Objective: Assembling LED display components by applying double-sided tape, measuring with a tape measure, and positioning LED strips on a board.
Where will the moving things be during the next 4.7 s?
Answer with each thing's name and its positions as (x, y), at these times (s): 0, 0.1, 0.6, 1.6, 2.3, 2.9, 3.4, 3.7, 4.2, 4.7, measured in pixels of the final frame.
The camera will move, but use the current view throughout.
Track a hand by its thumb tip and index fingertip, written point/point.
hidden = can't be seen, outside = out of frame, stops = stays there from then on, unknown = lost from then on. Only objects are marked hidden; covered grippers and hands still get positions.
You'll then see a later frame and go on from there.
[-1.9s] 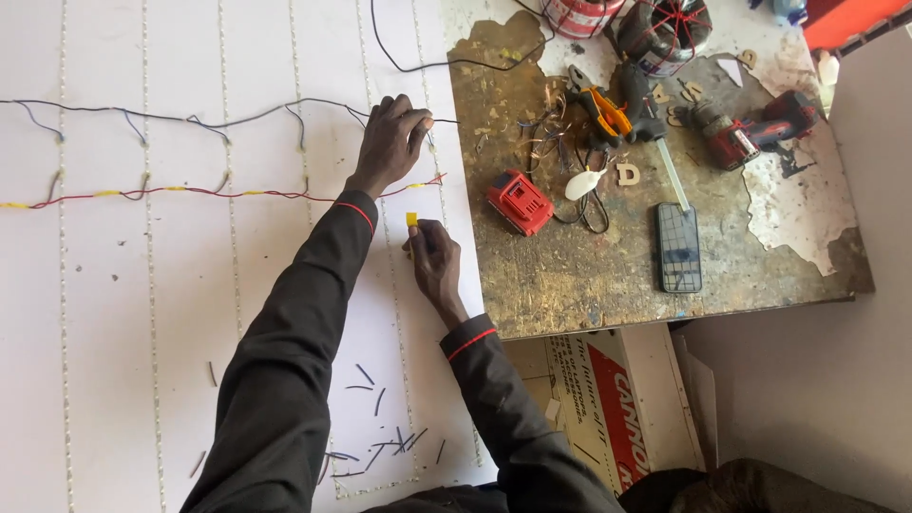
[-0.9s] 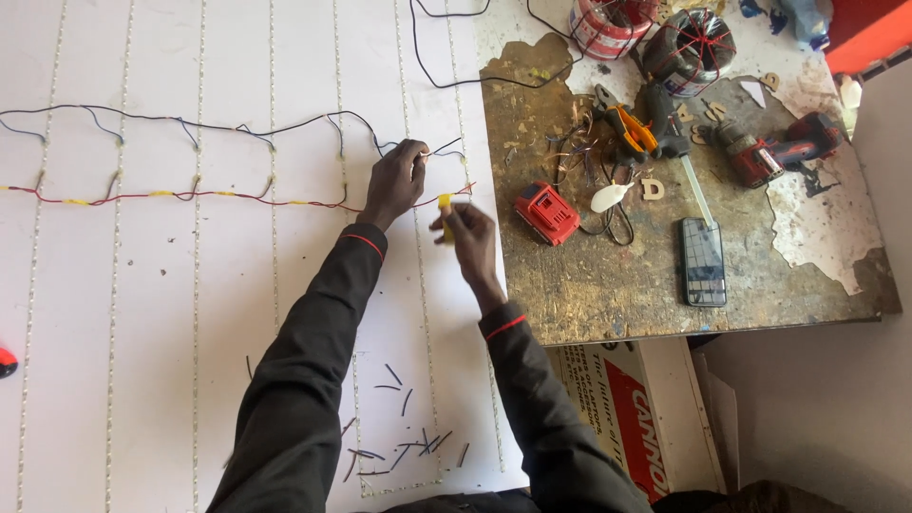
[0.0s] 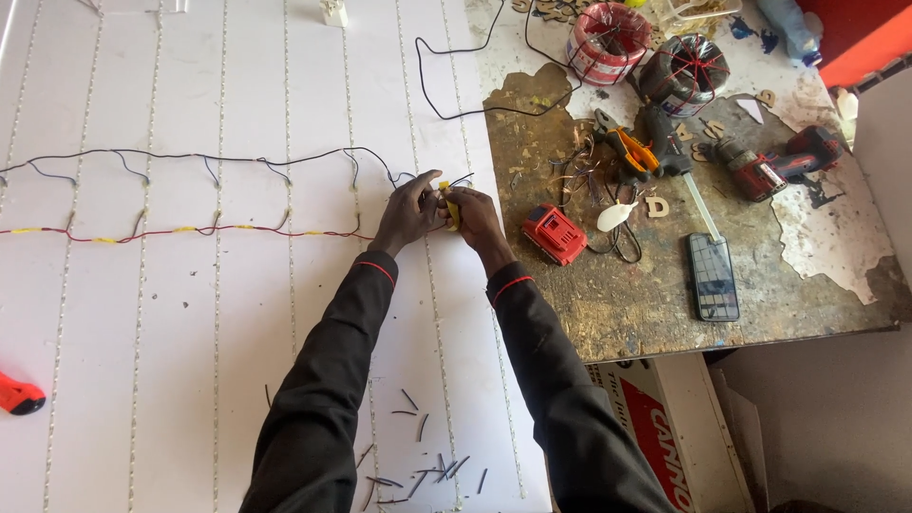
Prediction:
black wire with short branch leads: (242, 160) (244, 161) (259, 162) (272, 158) (259, 165) (186, 159) (190, 161) (189, 161) (182, 159) (179, 166)
strip of yellow tape: (450, 205) (451, 207) (469, 209) (485, 196) (487, 170) (461, 202) (431, 205) (427, 199) (429, 188) (432, 190)
left hand: (435, 189)/(441, 172) (435, 192)/(443, 174) (454, 171)/(466, 161) (468, 168)/(475, 156) (438, 157)/(445, 143) (314, 189)/(332, 173) (313, 190)/(333, 166) (311, 187)/(332, 165) (310, 190)/(331, 165) (244, 243)/(254, 229)
right hand: (445, 193)/(445, 193) (444, 194)/(446, 195) (469, 198)/(462, 198) (484, 176)/(483, 177) (489, 173)/(484, 173) (451, 185)/(448, 173) (432, 205)/(420, 183) (432, 204)/(425, 180) (431, 196)/(428, 170) (435, 194)/(429, 186)

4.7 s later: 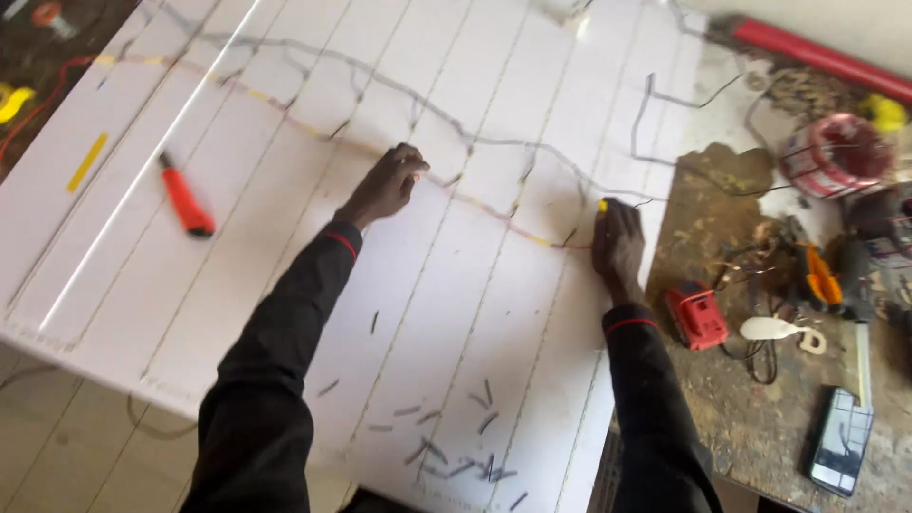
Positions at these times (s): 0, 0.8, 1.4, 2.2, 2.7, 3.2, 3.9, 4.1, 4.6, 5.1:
black wire with short branch leads: (406, 90) (373, 78) (381, 84) (361, 68) (382, 78) (397, 85) (422, 98) (427, 101) (475, 129) (486, 126)
strip of yellow tape: (601, 207) (319, 105) (343, 98) (382, 140) (483, 164) (503, 176) (548, 199) (600, 223) (634, 249) (633, 239)
left hand: (414, 176)/(428, 168) (181, 58)/(182, 28) (197, 16)/(182, 11) outside (449, 135)/(459, 115) (482, 139)/(471, 137) (493, 136)/(475, 133) (492, 136)/(481, 129) (596, 186)/(599, 175) (650, 207)/(642, 205)
right hand: (603, 211)/(599, 202) (317, 77)/(327, 56) (339, 91)/(351, 69) (391, 118)/(401, 102) (481, 155)/(502, 142) (499, 172)/(516, 150) (552, 173)/(567, 155) (620, 205)/(619, 199) (664, 237)/(649, 231) (651, 227)/(646, 229)

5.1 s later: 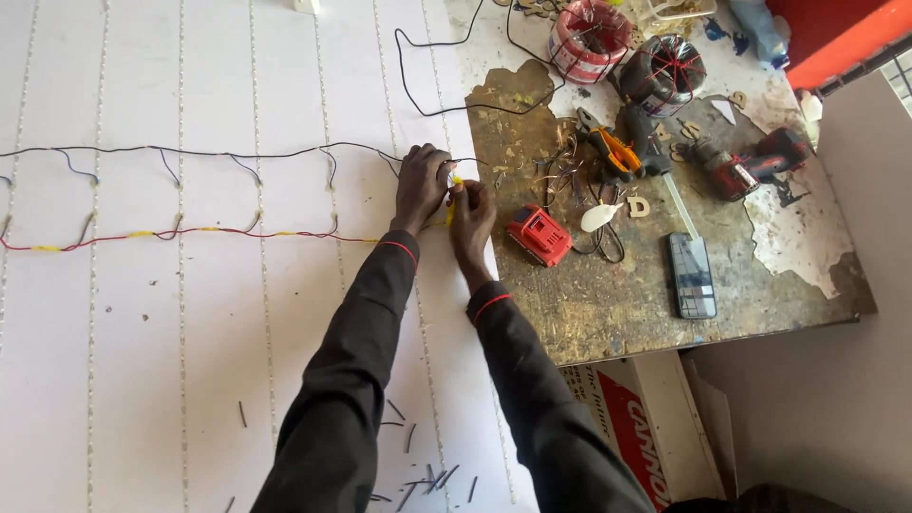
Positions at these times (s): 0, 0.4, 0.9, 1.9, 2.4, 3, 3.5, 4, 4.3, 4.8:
black wire with short branch leads: (242, 155) (226, 152) (229, 156) (225, 159) (219, 155) (226, 151) (230, 150) (223, 154) stops
strip of yellow tape: (453, 200) (458, 179) (463, 182) (460, 191) (453, 198) (469, 168) (474, 138) (468, 155) (464, 170) (464, 157)
left hand: (456, 160)/(450, 162) (452, 160)/(452, 167) (449, 164)/(453, 145) (449, 171)/(456, 169) (449, 169)/(461, 174) (452, 170)/(461, 174) (456, 177)/(474, 161) (451, 191)/(466, 179) (448, 183)/(459, 175) (446, 173)/(457, 170)
right hand: (461, 181)/(460, 184) (464, 168)/(465, 166) (459, 167)/(460, 166) (457, 173)/(453, 183) (465, 173)/(448, 164) (477, 153)/(471, 153) (476, 151)/(473, 158) (477, 180)/(474, 149) (473, 182)/(457, 143) (467, 159)/(447, 149)

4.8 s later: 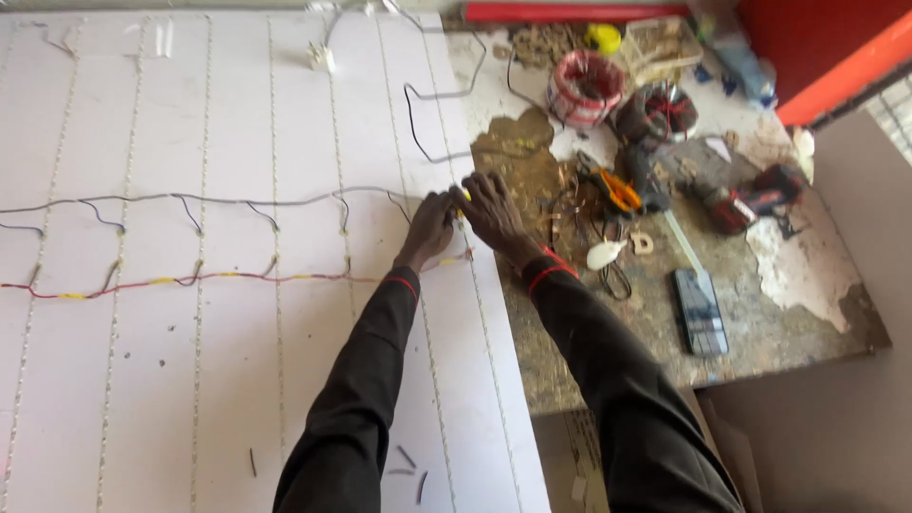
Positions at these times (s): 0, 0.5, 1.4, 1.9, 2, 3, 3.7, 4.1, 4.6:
black wire with short branch leads: (245, 202) (244, 199) (243, 203) (242, 205) (242, 206) (270, 201) (251, 203) (274, 205) (256, 208)
strip of yellow tape: (465, 195) (465, 198) (459, 212) (440, 208) (440, 215) (458, 199) (464, 206) (462, 215) (458, 234)
right hand: (468, 197)/(449, 189) (472, 189)/(470, 191) (477, 210)/(462, 182) (457, 213)/(457, 214) (459, 210)/(458, 214) (469, 197)/(461, 199) (475, 233)/(466, 194) (470, 197)/(454, 190) (458, 216)/(452, 218)

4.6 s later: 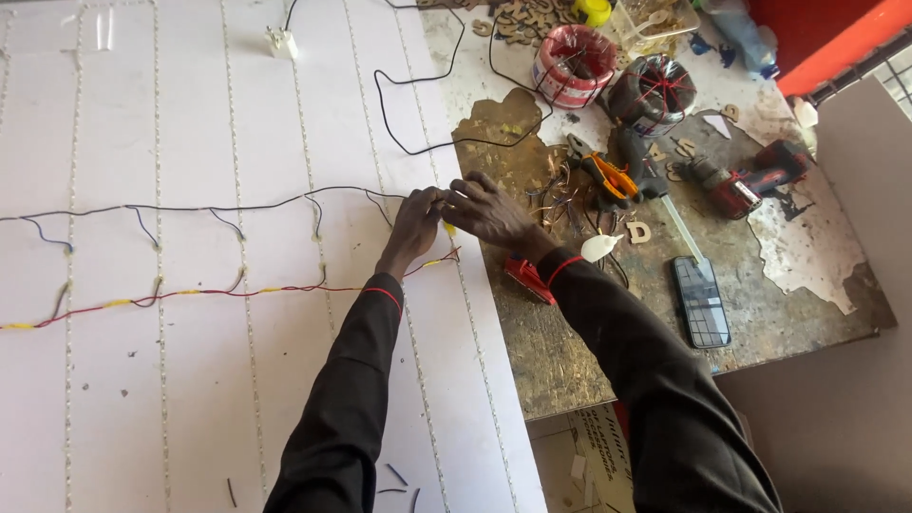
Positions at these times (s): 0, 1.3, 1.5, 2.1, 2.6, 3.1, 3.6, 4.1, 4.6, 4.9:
black wire with short branch leads: (231, 209) (213, 208) (211, 209) (207, 197) (180, 203) (191, 204) (211, 201) (206, 197) (211, 200) (208, 204)
strip of yellow tape: (449, 227) (442, 221) (440, 220) (440, 193) (449, 200) (439, 214) (444, 195) (447, 201) (441, 212) (442, 210)
left hand: (439, 204)/(444, 208) (440, 204)/(452, 207) (437, 202)/(444, 203) (438, 207)/(447, 189) (439, 204)/(447, 199) (434, 200)/(439, 206) (438, 208)/(445, 207) (442, 211)/(448, 207) (433, 207)/(443, 204) (433, 206)/(442, 193)
right hand: (448, 208)/(442, 210) (455, 202)/(450, 205) (443, 208)/(439, 211) (448, 187)/(447, 191) (641, 107)/(641, 102) (440, 197)/(431, 198) (455, 193)/(449, 194) (449, 196)/(449, 189) (450, 206)/(444, 195) (446, 198)/(446, 199)

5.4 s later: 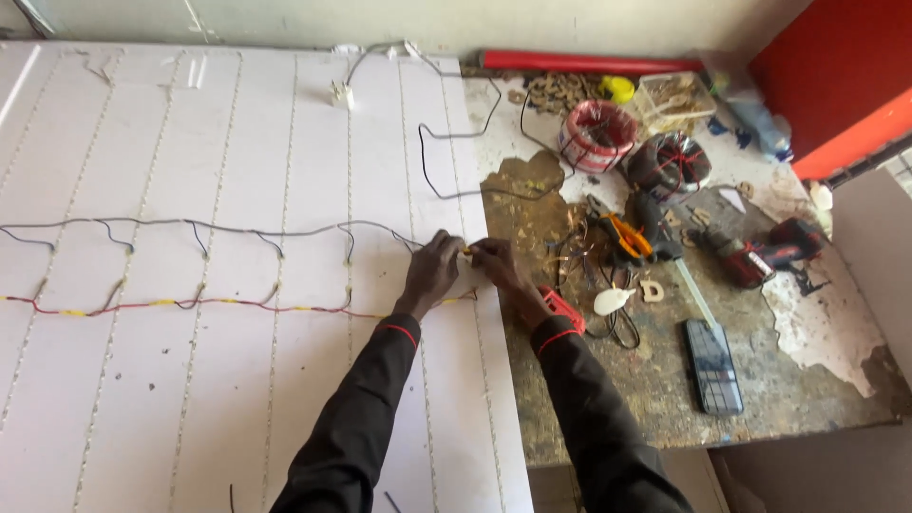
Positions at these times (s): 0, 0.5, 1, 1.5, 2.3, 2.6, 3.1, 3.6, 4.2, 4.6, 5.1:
black wire with short branch leads: (254, 231) (249, 228) (259, 224) (261, 220) (255, 221) (272, 231) (299, 229) (283, 230) (300, 234) (301, 217) (238, 248)
strip of yellow tape: (467, 252) (465, 250) (463, 247) (467, 247) (463, 246) (463, 248) (463, 252) (464, 248) (457, 254) (452, 258) (445, 263)
left hand: (458, 249)/(463, 249) (454, 241)/(459, 242) (456, 246)/(464, 225) (459, 244)/(467, 245) (464, 252)/(463, 232) (459, 253)/(465, 248) (463, 263)/(464, 253) (464, 251)/(466, 247) (467, 257)/(463, 261) (497, 241)/(492, 232) (79, 397)/(89, 355)
right hand: (469, 243)/(469, 248) (457, 251)/(453, 248) (472, 242)/(471, 244) (476, 248)/(470, 233) (466, 234)/(474, 227) (480, 248)/(479, 240) (475, 256)/(464, 248) (475, 251)/(471, 249) (473, 259)/(471, 258) (476, 246)/(480, 249) (315, 259)/(310, 229)

